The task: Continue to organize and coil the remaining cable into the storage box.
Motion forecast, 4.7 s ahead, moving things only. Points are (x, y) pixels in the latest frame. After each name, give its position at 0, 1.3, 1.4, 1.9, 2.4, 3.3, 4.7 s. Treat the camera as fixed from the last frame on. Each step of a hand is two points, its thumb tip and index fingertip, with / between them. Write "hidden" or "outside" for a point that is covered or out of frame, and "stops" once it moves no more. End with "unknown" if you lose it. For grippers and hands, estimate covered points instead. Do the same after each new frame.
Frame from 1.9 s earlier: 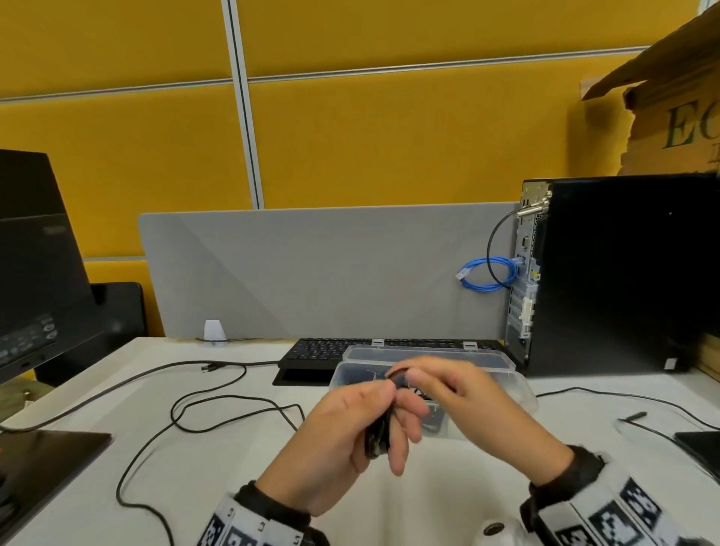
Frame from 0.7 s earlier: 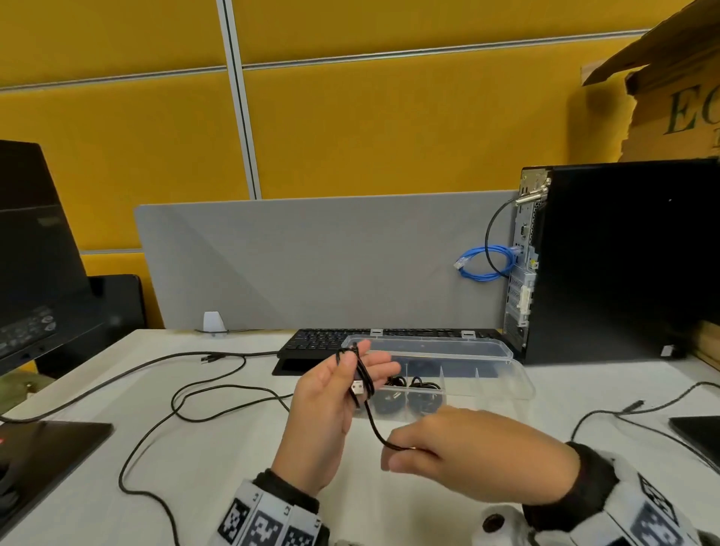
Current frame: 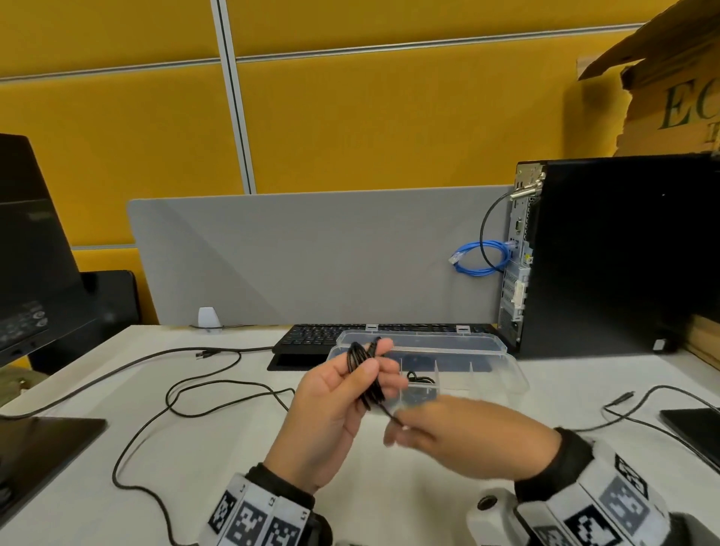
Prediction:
black USB cable: (363, 366) (377, 369) (366, 361) (382, 402) (328, 353) (362, 378) (360, 376)
left hand: (381, 358)/(393, 348) (388, 364)/(404, 396) (369, 342)/(383, 368) (384, 351)/(412, 392) (351, 345)/(374, 351) (382, 405)/(392, 379) (384, 374)/(404, 383)
right hand: (387, 431)/(378, 444) (404, 340)/(393, 353) (395, 371)/(393, 404) (402, 344)/(396, 346) (369, 427)/(362, 441) (374, 426)/(387, 439) (360, 480)/(356, 503)

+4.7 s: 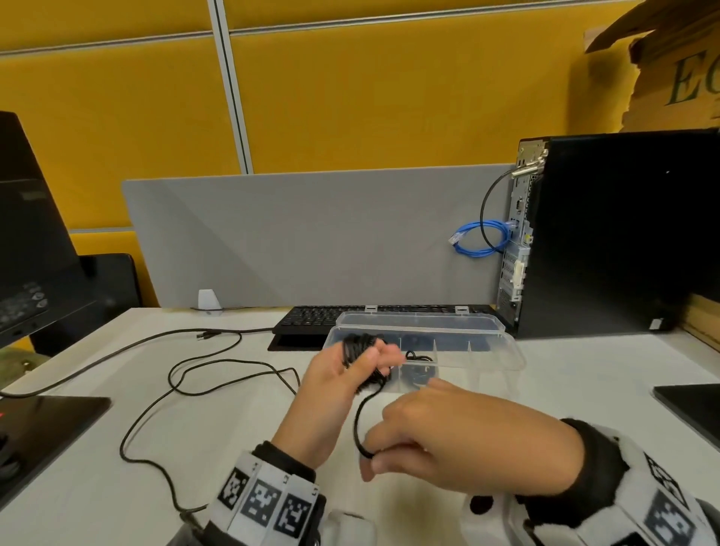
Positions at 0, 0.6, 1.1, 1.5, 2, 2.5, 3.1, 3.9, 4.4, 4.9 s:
black USB cable: (360, 351) (382, 378) (383, 374) (393, 379) (395, 374) (383, 362) (381, 359) (353, 348) (355, 344) (360, 339)
left hand: (384, 350)/(403, 358) (387, 347)/(389, 374) (384, 359)/(397, 369) (392, 362)/(395, 362) (382, 360)/(402, 356) (386, 344)/(395, 348) (371, 356)/(386, 346) (352, 336)/(348, 327) (376, 344)/(359, 323) (372, 342)/(375, 314)
right hand: (360, 450)/(356, 472) (376, 355)/(373, 369) (382, 353)/(369, 361) (380, 359)/(394, 373) (374, 362)/(401, 372) (415, 323)/(410, 344) (387, 344)/(365, 348) (387, 338)/(391, 344) (375, 375)/(378, 392) (387, 350)/(372, 359)

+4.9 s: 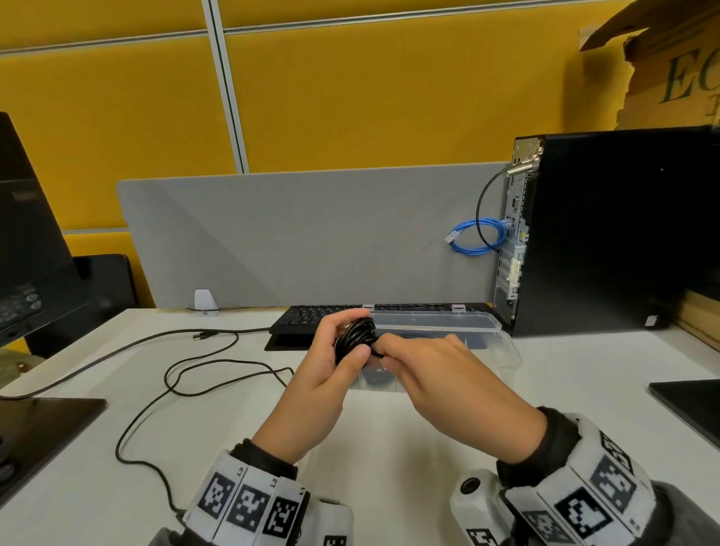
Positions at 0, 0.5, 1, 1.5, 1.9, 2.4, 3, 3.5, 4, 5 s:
black USB cable: (356, 338) (366, 350) (376, 358) (371, 366) (363, 362) (363, 358) (377, 359) (362, 383) (352, 370) (428, 329)
left hand: (368, 341)/(371, 312) (365, 336)/(381, 327) (370, 339)/(390, 326) (371, 340)/(391, 334) (389, 365)/(383, 327) (403, 390)/(379, 331) (369, 344)/(383, 324) (402, 413)/(407, 378) (391, 403)/(395, 385) (452, 343)/(438, 317)
right hand: (383, 348)/(368, 358) (380, 331)/(395, 364) (390, 323)/(378, 326) (371, 333)/(377, 331) (372, 340)/(365, 351) (372, 339)/(363, 342) (378, 330)/(370, 346) (358, 363)/(354, 363) (354, 369)/(342, 346) (432, 318)/(433, 335)

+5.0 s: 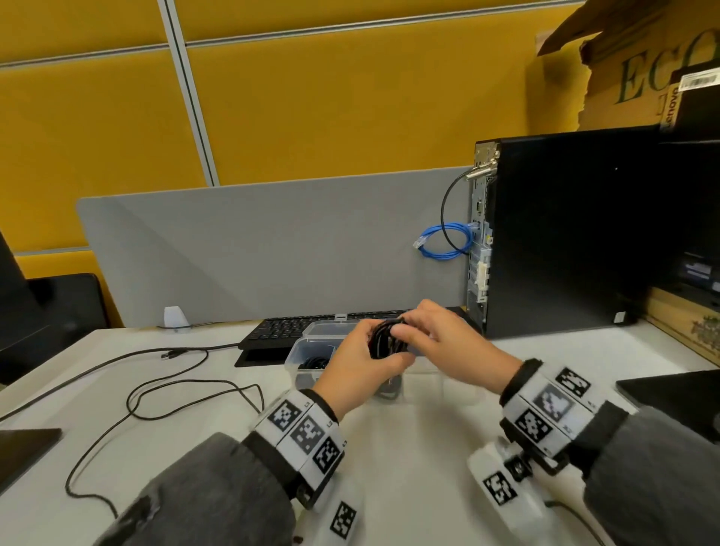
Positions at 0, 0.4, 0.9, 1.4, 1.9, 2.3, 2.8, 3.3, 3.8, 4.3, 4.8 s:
black USB cable: (387, 339) (420, 366) (417, 381) stops
black USB cable: (135, 412) (135, 412) (135, 412) (207, 478) (230, 282) (361, 313) (491, 256) (407, 289) (538, 358) (494, 412) (314, 437)
left hand: (413, 352)/(399, 325) (380, 368)/(396, 365) (337, 363)/(347, 348) (182, 505)/(201, 463) (132, 351)/(152, 364) (192, 332)/(165, 360) (199, 319)/(163, 354) (320, 332)/(315, 357) (324, 342)/(341, 369) (282, 352)/(307, 334) (275, 350)/(308, 340)
right hand: (391, 327)/(394, 344) (416, 354)/(433, 355) (375, 317)/(383, 320) (234, 485)/(217, 460) (262, 285)/(264, 304) (426, 279)/(432, 299) (647, 223)/(639, 242) (420, 296)/(426, 334) (330, 345)/(338, 372) (312, 474)/(304, 491) (311, 463)/(306, 469)

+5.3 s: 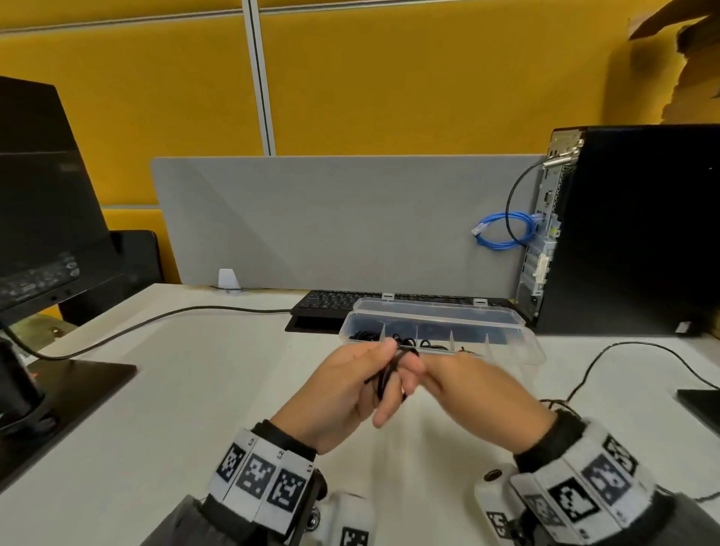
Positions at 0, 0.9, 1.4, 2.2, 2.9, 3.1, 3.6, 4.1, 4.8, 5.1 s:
black USB cable: (389, 371) (360, 365) (353, 339) (389, 367) (390, 364) (375, 353) (379, 343) (360, 350) (439, 281) (400, 271)
left hand: (399, 335)/(427, 371) (383, 329)/(395, 338) (337, 309)/(337, 346) (382, 329)/(396, 372) (389, 324)/(416, 365) (370, 324)/(405, 323) (362, 305)/(386, 345) (386, 359)/(355, 383) (446, 254)/(429, 294) (398, 237)/(438, 241)
right hand: (400, 368)/(393, 373) (386, 390)/(386, 409) (551, 310)/(564, 333) (398, 339)/(406, 349) (412, 321)/(400, 323) (390, 399)/(381, 411) (420, 343)/(411, 356) (482, 291)/(487, 307) (498, 251)/(477, 274) (420, 346)/(406, 360)

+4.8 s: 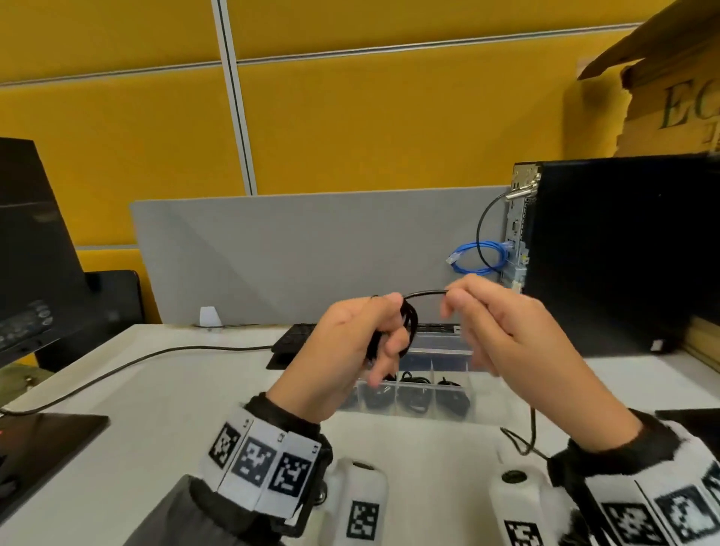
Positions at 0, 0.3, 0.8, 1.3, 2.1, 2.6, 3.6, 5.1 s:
black USB cable: (399, 323) (367, 311) (359, 313) (398, 363) (373, 391) (377, 383) (353, 346) (384, 396)
left hand: (406, 296)/(389, 338) (363, 279)/(400, 282) (358, 269)/(393, 284) (426, 360)/(401, 397) (374, 362)/(375, 390) (365, 351)/(391, 365) (345, 340)/(353, 354) (379, 368)/(398, 370)
right hand: (452, 294)/(436, 314) (390, 386)/(378, 400) (419, 358)/(410, 363) (419, 320)/(407, 329) (394, 350)/(389, 376) (388, 357)/(373, 361) (391, 370)/(362, 359) (372, 354)/(381, 346)

